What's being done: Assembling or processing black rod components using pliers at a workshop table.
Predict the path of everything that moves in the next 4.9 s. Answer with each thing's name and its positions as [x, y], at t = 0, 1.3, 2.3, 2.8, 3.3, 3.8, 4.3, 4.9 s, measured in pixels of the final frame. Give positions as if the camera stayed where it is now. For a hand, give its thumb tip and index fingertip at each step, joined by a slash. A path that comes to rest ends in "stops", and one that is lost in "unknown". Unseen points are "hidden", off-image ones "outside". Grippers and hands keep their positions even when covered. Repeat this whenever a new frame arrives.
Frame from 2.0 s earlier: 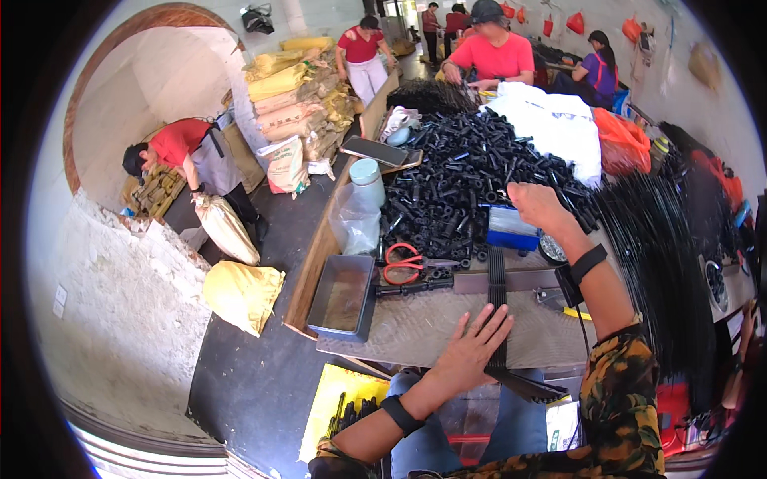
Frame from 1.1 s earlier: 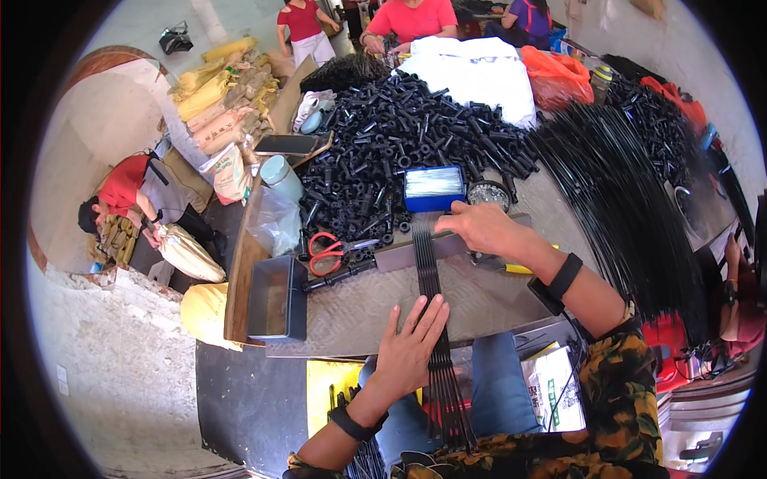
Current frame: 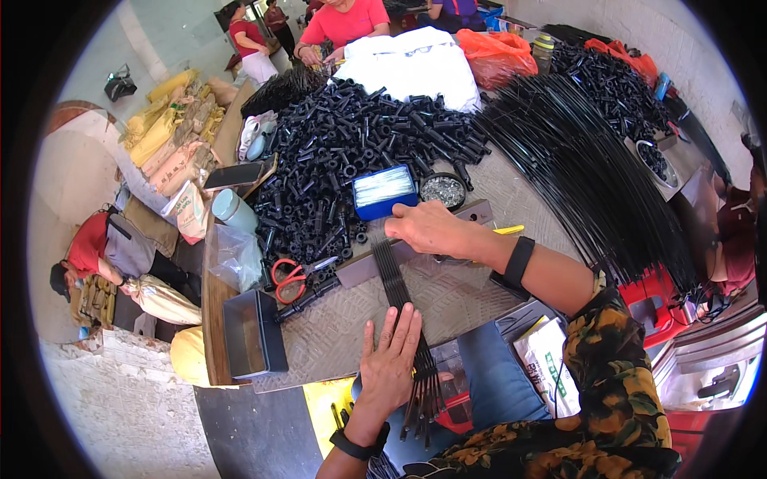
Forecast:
bundle of black rods: [411, 332] [408, 328] [410, 332] [411, 332] [414, 331] [414, 331] [406, 303] [404, 300]
thin metal wire: [386, 239] hidden [388, 245] [385, 246] [382, 248] [387, 245] [372, 223] [372, 223]
left hand: [445, 375]/[414, 315] [450, 378]/[417, 324] [455, 380]/[418, 326] [454, 380]/[418, 324] [453, 378]/[420, 324] [447, 377]/[422, 323] [431, 346]/[421, 302] [425, 350]/[418, 298]
right hand: [405, 235]/[397, 232] [400, 219]/[386, 218] [413, 231]/[396, 234] [403, 236]/[392, 237] [400, 233]/[398, 232] [417, 227]/[415, 226] [388, 180]/[387, 174] [418, 207]/[419, 198]

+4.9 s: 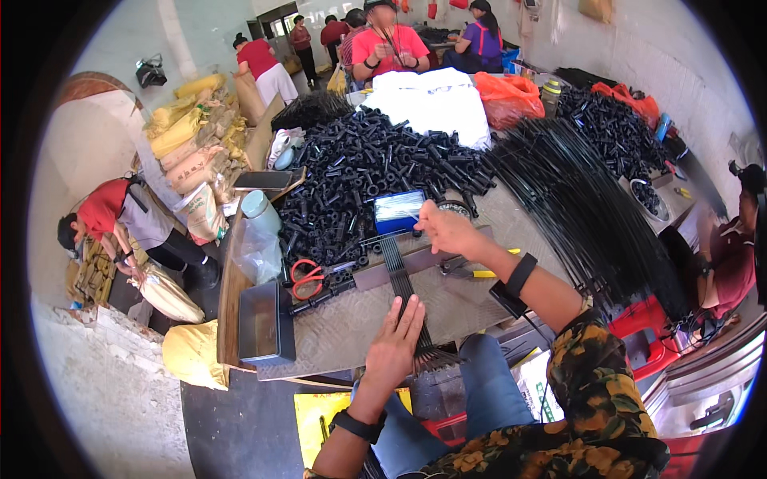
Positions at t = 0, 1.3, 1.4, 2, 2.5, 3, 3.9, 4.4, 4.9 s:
bundle of black rods: [409, 308] [424, 334] [423, 334] [425, 344] [417, 340] [533, 411] [422, 393] [412, 404] [431, 430]
thin metal wire: [386, 236] [393, 247] [392, 247] [392, 251] [388, 251] hidden hidden hidden hidden
thin metal wire: [413, 217] [435, 321] [435, 321] [452, 337] hidden hidden hidden [422, 387] hidden
left hand: [423, 357]/[422, 306] [425, 332]/[428, 305] [425, 333]/[428, 306] [437, 353]/[444, 316] [439, 367]/[439, 322] [468, 385]/[472, 368] [443, 436]/[432, 415] [413, 410]/[429, 398] [425, 390]/[440, 376]
right hand: [427, 228]/[429, 220] [466, 321]/[446, 315] [465, 322]/[446, 315] [478, 342]/[462, 329] [442, 378]/[429, 370] [646, 425]/[656, 414] [443, 445]/[430, 434] [429, 436]/[419, 424] [444, 425]/[431, 442]

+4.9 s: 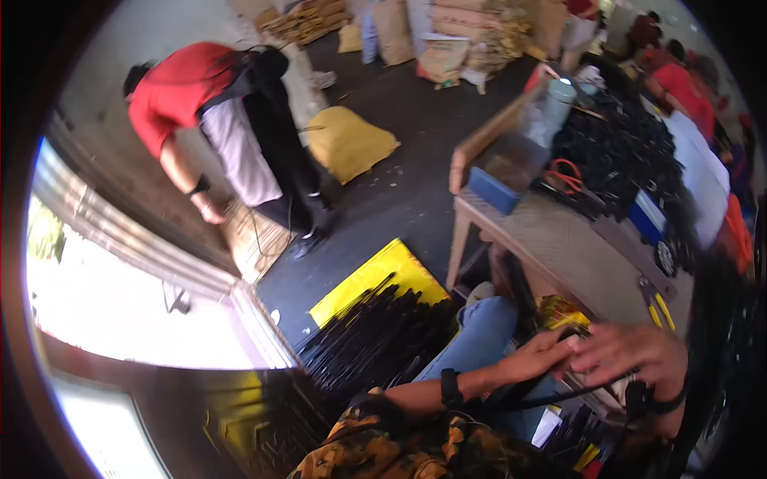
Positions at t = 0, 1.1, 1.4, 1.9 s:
bundle of black rods: [557, 371] [540, 347] stops
short black plastic tube: hidden [638, 201] [674, 262] hidden
right hand: [619, 369]/[594, 376] [653, 200]/[652, 193] [690, 248]/[684, 247] [692, 264]/[688, 253]

